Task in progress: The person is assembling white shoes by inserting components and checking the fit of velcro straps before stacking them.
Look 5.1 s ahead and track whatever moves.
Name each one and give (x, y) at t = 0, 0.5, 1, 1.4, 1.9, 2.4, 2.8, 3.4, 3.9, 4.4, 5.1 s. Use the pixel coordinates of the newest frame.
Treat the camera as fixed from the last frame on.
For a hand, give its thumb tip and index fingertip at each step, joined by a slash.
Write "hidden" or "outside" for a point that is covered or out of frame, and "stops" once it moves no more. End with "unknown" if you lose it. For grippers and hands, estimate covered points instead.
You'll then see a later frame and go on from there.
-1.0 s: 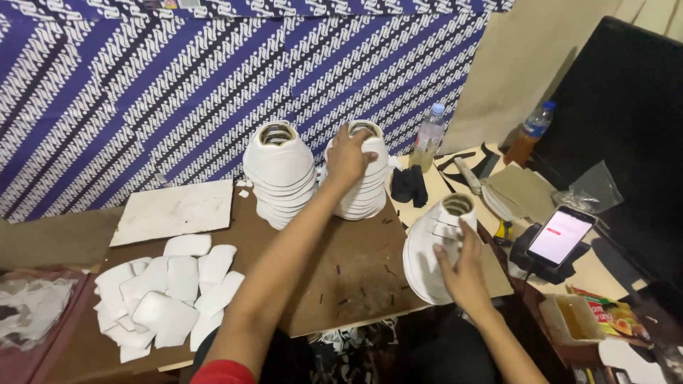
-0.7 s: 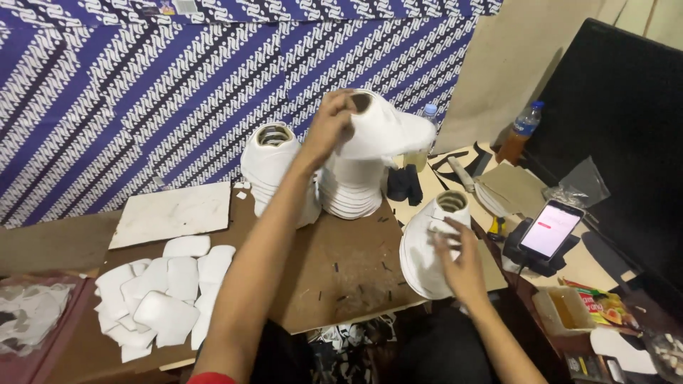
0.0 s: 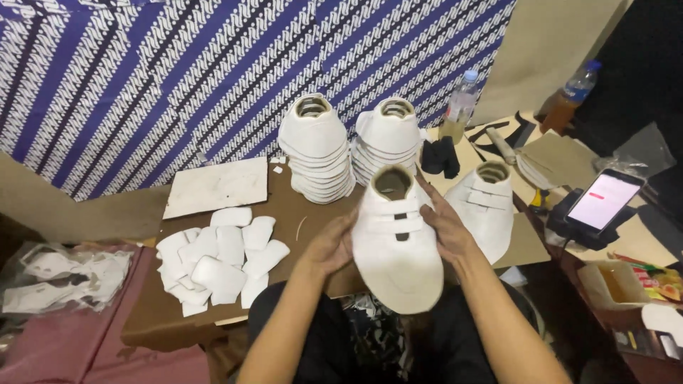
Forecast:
white shoe upper with velcro straps: (397, 240) (355, 222) (357, 219) (352, 244) (364, 243) (365, 266) (356, 267) (355, 265) (360, 286) (372, 245) (378, 260)
left hand: (356, 212)/(371, 216) (367, 215)/(361, 232) (370, 221)/(361, 235) (346, 209)/(332, 204) (346, 218)/(357, 212) (355, 230)/(361, 226) (360, 240)/(362, 230) (373, 255)/(363, 229) (346, 248)/(348, 232) (341, 225)/(353, 217) (332, 222)/(352, 211)
right hand: (419, 201)/(413, 174) (364, 225)/(374, 215) (372, 220)/(374, 218) (407, 209)/(409, 209) (432, 199)/(425, 205) (390, 240)/(388, 238) (387, 252)/(384, 242) (383, 250)/(378, 242) (378, 258)/(372, 244) (411, 216)/(418, 193) (399, 204)/(377, 213)

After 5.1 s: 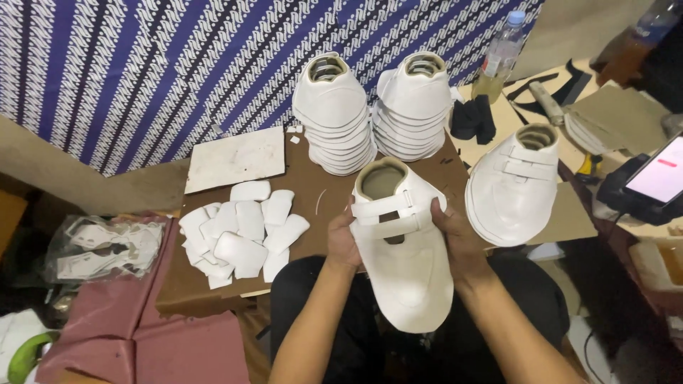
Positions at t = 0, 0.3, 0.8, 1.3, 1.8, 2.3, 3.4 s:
white shoe upper with velcro straps: (401, 243) (401, 243) (450, 223) (518, 184) (539, 136) (474, 166) (420, 205)
white shoe upper with velcro straps: (415, 89) (415, 89) (415, 89) (415, 89) (415, 89) (415, 89) (415, 27)
left hand: (352, 197)/(373, 186) (353, 195)/(382, 186) (396, 181)/(437, 176) (483, 138)/(496, 131) (506, 117)/(500, 118) (451, 141)/(439, 137) (359, 148)/(372, 147)
right hand: (427, 181)/(401, 190) (433, 186)/(404, 187) (500, 188)/(477, 173) (549, 149)/(531, 150) (580, 109)/(562, 119) (505, 140)/(495, 146) (425, 44)/(435, 38)

